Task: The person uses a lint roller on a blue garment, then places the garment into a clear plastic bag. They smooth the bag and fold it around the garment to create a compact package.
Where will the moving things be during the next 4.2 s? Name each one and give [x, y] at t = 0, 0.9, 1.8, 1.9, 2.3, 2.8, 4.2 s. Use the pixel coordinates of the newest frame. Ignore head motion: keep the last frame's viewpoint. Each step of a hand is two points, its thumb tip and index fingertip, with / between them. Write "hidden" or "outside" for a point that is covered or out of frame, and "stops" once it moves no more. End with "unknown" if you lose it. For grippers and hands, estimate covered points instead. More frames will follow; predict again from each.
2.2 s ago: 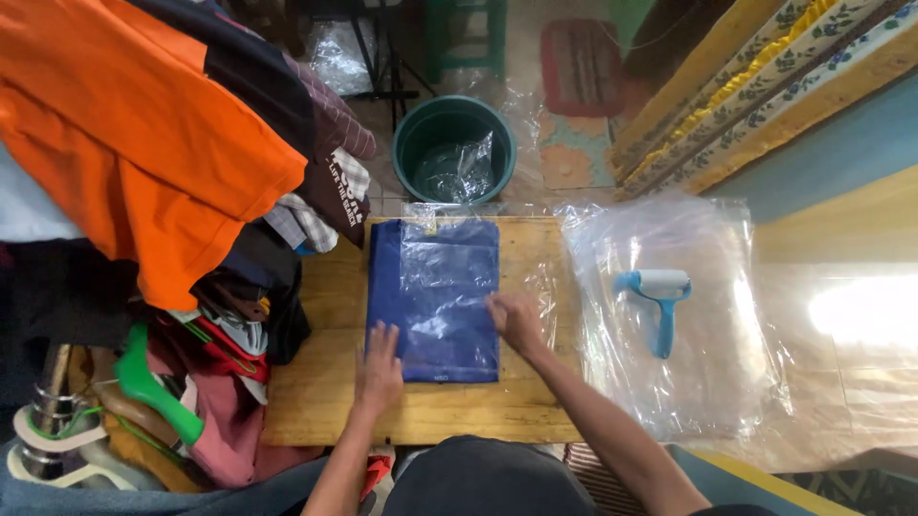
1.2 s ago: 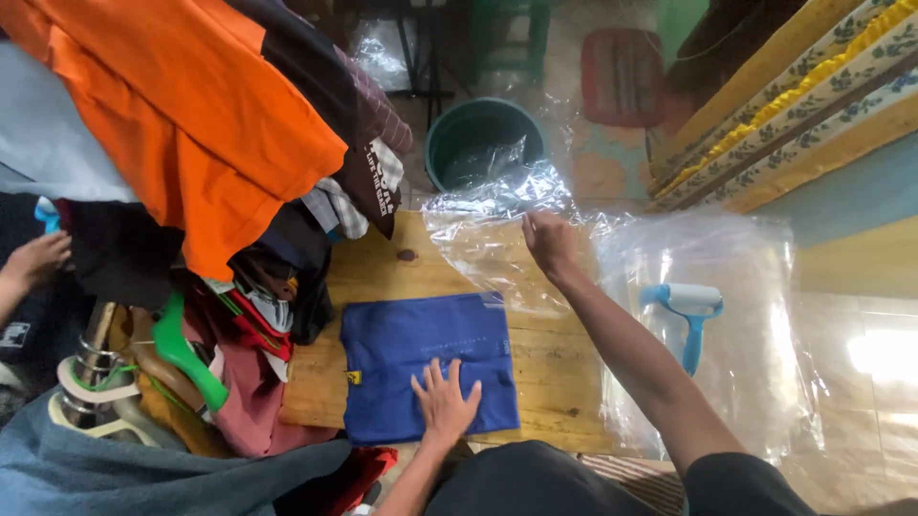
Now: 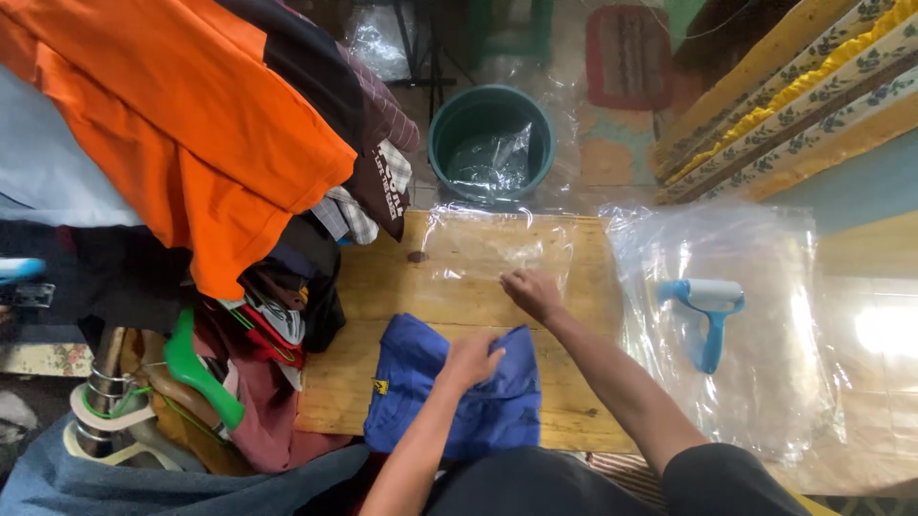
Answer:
folded blue T-shirt: [455, 388] [434, 352] [432, 354] [434, 354] [439, 350] [451, 336] [469, 335]
left hand: [504, 350]/[498, 339] [433, 307]/[407, 293] [512, 352]/[511, 339] [513, 349]/[513, 336] [516, 342]/[516, 328] [517, 311]/[515, 300] [434, 305]/[421, 293]
right hand: [505, 278]/[505, 280] [496, 306]/[496, 304] [528, 309]/[534, 307] [534, 308]/[536, 305] [547, 305]/[550, 305] [544, 300]/[541, 299] [520, 293]/[535, 286]

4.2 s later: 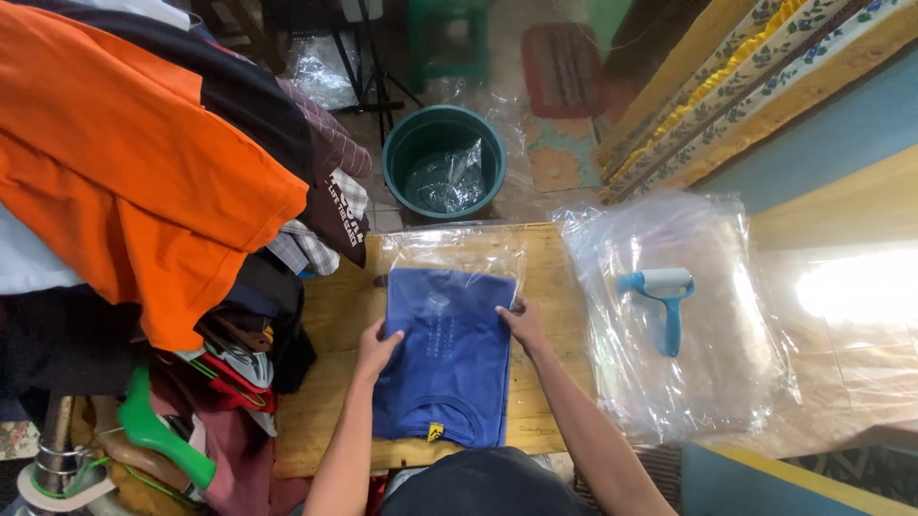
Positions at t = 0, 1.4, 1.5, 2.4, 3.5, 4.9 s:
folded blue T-shirt: [445, 355] [462, 351] [460, 344] [462, 328] [456, 320] [449, 307]
left hand: [407, 330]/[393, 319] [410, 344]/[405, 350] [422, 359]/[408, 348] [432, 376]/[421, 370] [425, 343]/[407, 350] [421, 381]/[406, 370]
right hand: [490, 307]/[503, 298] [516, 330]/[519, 350] [509, 337]/[519, 334] [520, 353]/[527, 366] [507, 362]/[515, 334] [522, 356]/[521, 349]

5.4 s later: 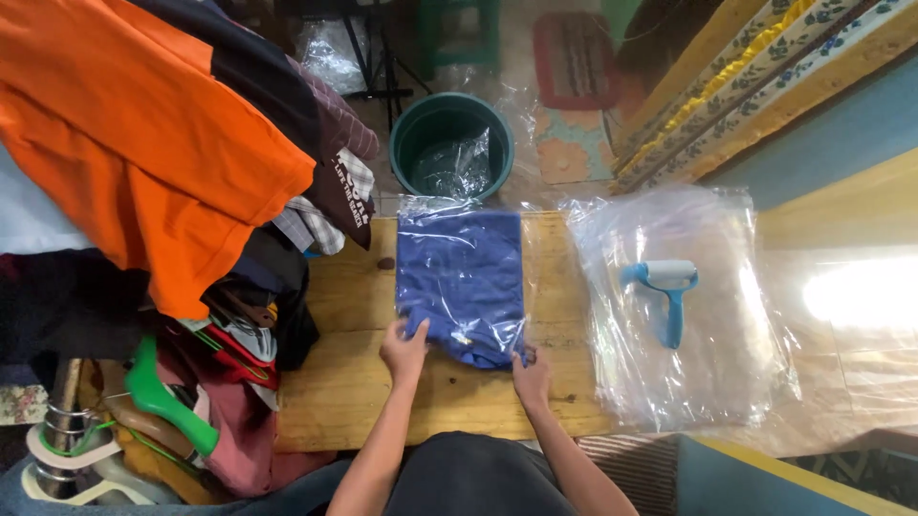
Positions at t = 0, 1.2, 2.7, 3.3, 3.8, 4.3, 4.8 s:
folded blue T-shirt: [462, 288] [455, 324] [465, 311] [453, 312] [461, 295] [462, 298] [452, 307]
clear plastic bag: [463, 281] [454, 313] [462, 306] [453, 303] [463, 291] [462, 298] [452, 309]
left hand: [427, 323]/[411, 321] [424, 269]/[405, 243] [385, 348]/[377, 342] [401, 363]/[381, 366] [419, 327]/[412, 325] [408, 357]/[397, 355] [387, 336]/[372, 336]
right hand: [513, 352]/[524, 343] [461, 272]/[474, 237] [514, 357]/[521, 349] [512, 312]/[516, 300] [515, 331]/[520, 329] [513, 356]/[519, 358] [509, 330]/[527, 323]

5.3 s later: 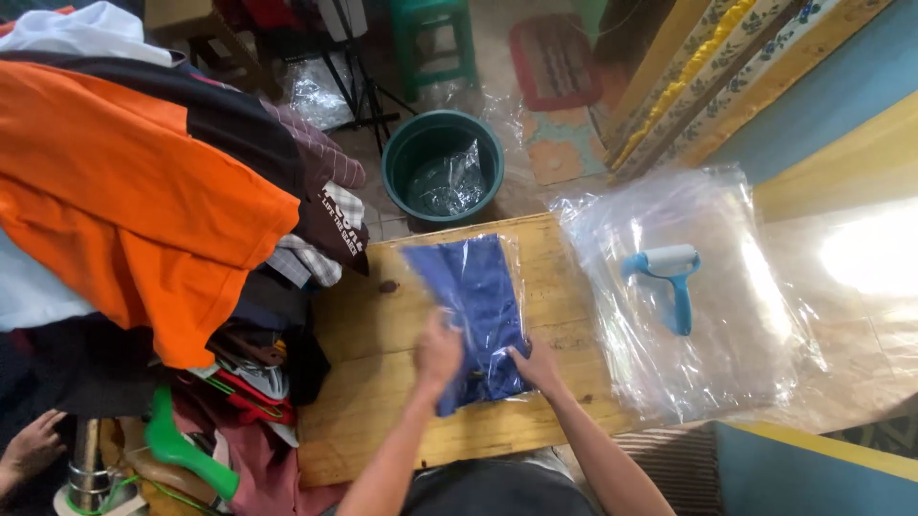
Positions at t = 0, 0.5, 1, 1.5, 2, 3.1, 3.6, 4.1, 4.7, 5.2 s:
folded blue T-shirt: [470, 321] [456, 330] [461, 337] [461, 334] [457, 330] [450, 283] stops
clear plastic bag: [473, 321] [458, 330] [462, 336] [462, 335] [459, 331] [449, 286] stops
left hand: [456, 330]/[446, 315] [405, 336]/[403, 343] [398, 314]/[391, 314] [398, 309]/[399, 307] [407, 313]/[393, 314] [442, 367]/[394, 344] [445, 365]/[395, 351] [424, 374]/[381, 352] [420, 366]/[416, 370] [413, 372]/[408, 373]
right hand: [504, 346]/[519, 341] [494, 341]/[515, 352] [441, 255]/[440, 235] [410, 280]/[415, 261] [397, 263]/[411, 258] [519, 340]/[532, 304] [520, 333]/[521, 318] [531, 339]/[528, 319] [527, 334]/[527, 316] [526, 339]/[517, 320]

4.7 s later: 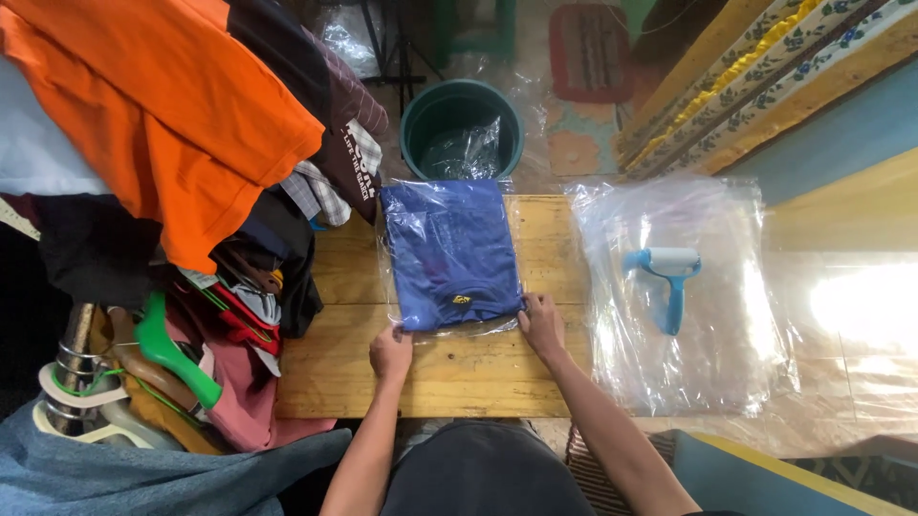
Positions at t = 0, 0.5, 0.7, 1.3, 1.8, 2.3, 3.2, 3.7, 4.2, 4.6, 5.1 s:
folded blue T-shirt: [452, 254] [453, 254] [453, 257] [457, 266] [462, 274] [452, 302] [459, 315] [454, 309] [466, 257] stops
clear plastic bag: [450, 259] [451, 258] [453, 261] [457, 271] [462, 277] [452, 302] [460, 311] [454, 311] [464, 259] stops
left hand: [410, 327]/[405, 331] [402, 331]/[397, 332] [414, 335]/[381, 312] [402, 340]/[399, 340] [403, 315]/[396, 304] [430, 350]/[414, 321] [435, 253]/[418, 228] [409, 355]/[392, 354] [415, 302]/[403, 300] [399, 327]/[393, 328] [395, 337]/[394, 336]
right hand: [519, 314]/[522, 297] [517, 319]/[512, 299] [516, 321]/[511, 308] [520, 342]/[514, 324] [509, 300]/[517, 272] [480, 325]/[492, 292] [466, 250]/[486, 214] [518, 359]/[528, 362] [523, 303]/[543, 293] [536, 327]/[541, 319] [535, 320]/[535, 320]

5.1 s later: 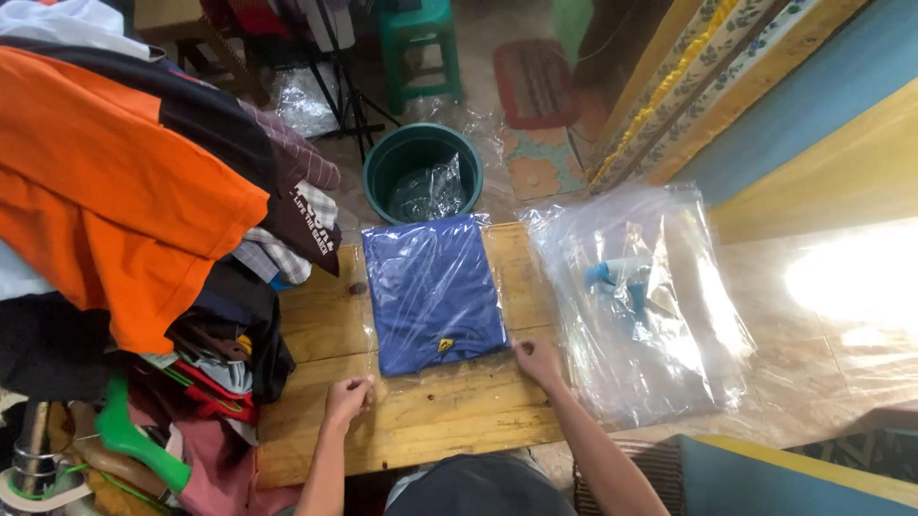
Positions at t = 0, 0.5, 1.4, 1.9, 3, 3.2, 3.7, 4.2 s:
folded blue T-shirt: [435, 294] [441, 318] [441, 319] [441, 319] [441, 319] [441, 319] [439, 318] [439, 331]
clear plastic bag: [435, 301] [441, 324] [435, 324] [437, 326] [440, 324] [440, 324] [439, 324] [439, 337]
blue and white lint roller: [624, 284] [624, 284] [624, 284] [639, 282] [660, 285] [652, 287] stops
left hand: [373, 385]/[373, 384] [374, 407]/[376, 414] [372, 411]/[375, 416] [373, 413]/[375, 416] [375, 412]/[377, 416] [374, 410]/[377, 413] [376, 403]/[378, 416] [372, 414]/[366, 434]
right hand: [512, 347]/[513, 346] [523, 378]/[525, 396] [632, 320]/[650, 305] [653, 313]/[661, 317] [671, 315]/[679, 318] [656, 316]/[666, 321] [507, 361]/[527, 357] [516, 382]/[525, 384]

